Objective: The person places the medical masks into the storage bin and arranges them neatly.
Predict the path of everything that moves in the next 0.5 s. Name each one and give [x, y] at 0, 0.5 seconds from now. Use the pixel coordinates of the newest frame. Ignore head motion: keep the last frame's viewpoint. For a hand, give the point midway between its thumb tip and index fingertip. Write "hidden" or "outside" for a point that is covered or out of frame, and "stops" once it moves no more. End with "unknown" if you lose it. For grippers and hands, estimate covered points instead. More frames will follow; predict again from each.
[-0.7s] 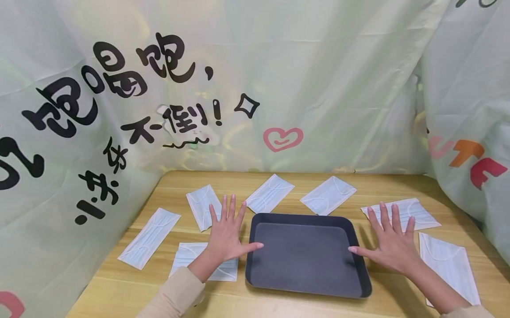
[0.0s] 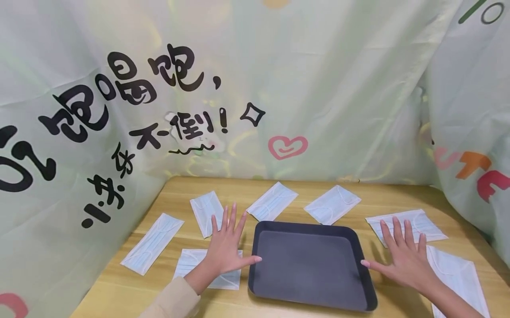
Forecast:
left hand: [257, 234] [258, 248]
right hand: [380, 241] [410, 245]

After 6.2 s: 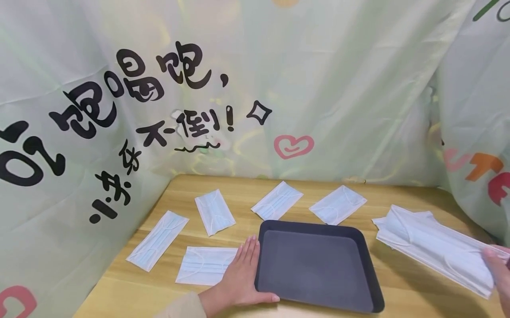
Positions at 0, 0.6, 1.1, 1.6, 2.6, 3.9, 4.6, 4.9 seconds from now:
light blue medical mask: [436, 250] [387, 254] [344, 257] [327, 259] [320, 264] stops

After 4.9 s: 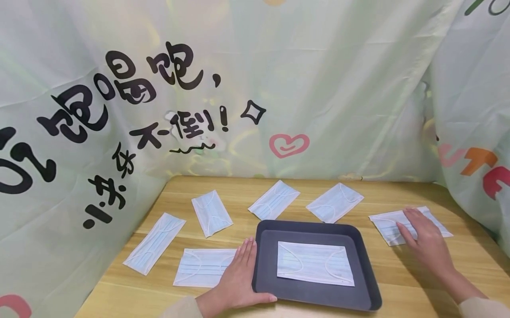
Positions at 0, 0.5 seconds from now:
right hand: [407, 217] [431, 224]

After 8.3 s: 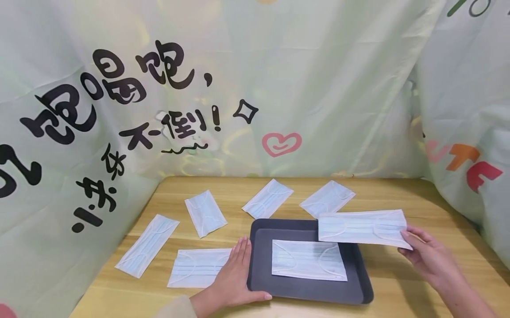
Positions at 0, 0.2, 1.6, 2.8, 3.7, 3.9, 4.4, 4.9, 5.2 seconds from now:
light blue medical mask: [363, 228] [352, 232] [306, 253] [308, 259] stops
right hand: [409, 233] [395, 236] [341, 253] [348, 259] [343, 238] [345, 219] [358, 192] [366, 183] [364, 182]

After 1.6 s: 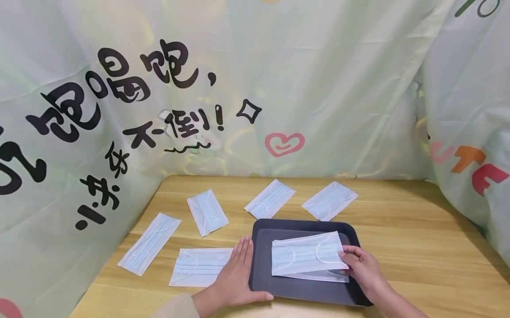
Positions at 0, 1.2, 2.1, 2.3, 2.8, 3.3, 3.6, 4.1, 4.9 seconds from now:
right hand: [343, 254] [350, 260] [346, 239] [347, 220] [361, 194] [370, 184] [367, 183] [362, 186] [354, 199]

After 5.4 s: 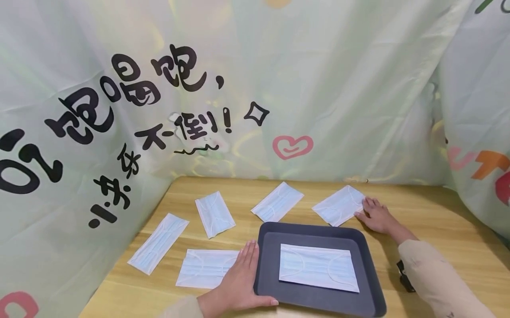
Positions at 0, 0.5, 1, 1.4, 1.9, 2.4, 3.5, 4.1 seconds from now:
light blue medical mask: [340, 206] [346, 207] [354, 209] [363, 213] [372, 218] stops
right hand: [365, 208] [372, 213] [382, 218] [392, 224] [401, 230] [415, 220] [411, 222] [415, 224]

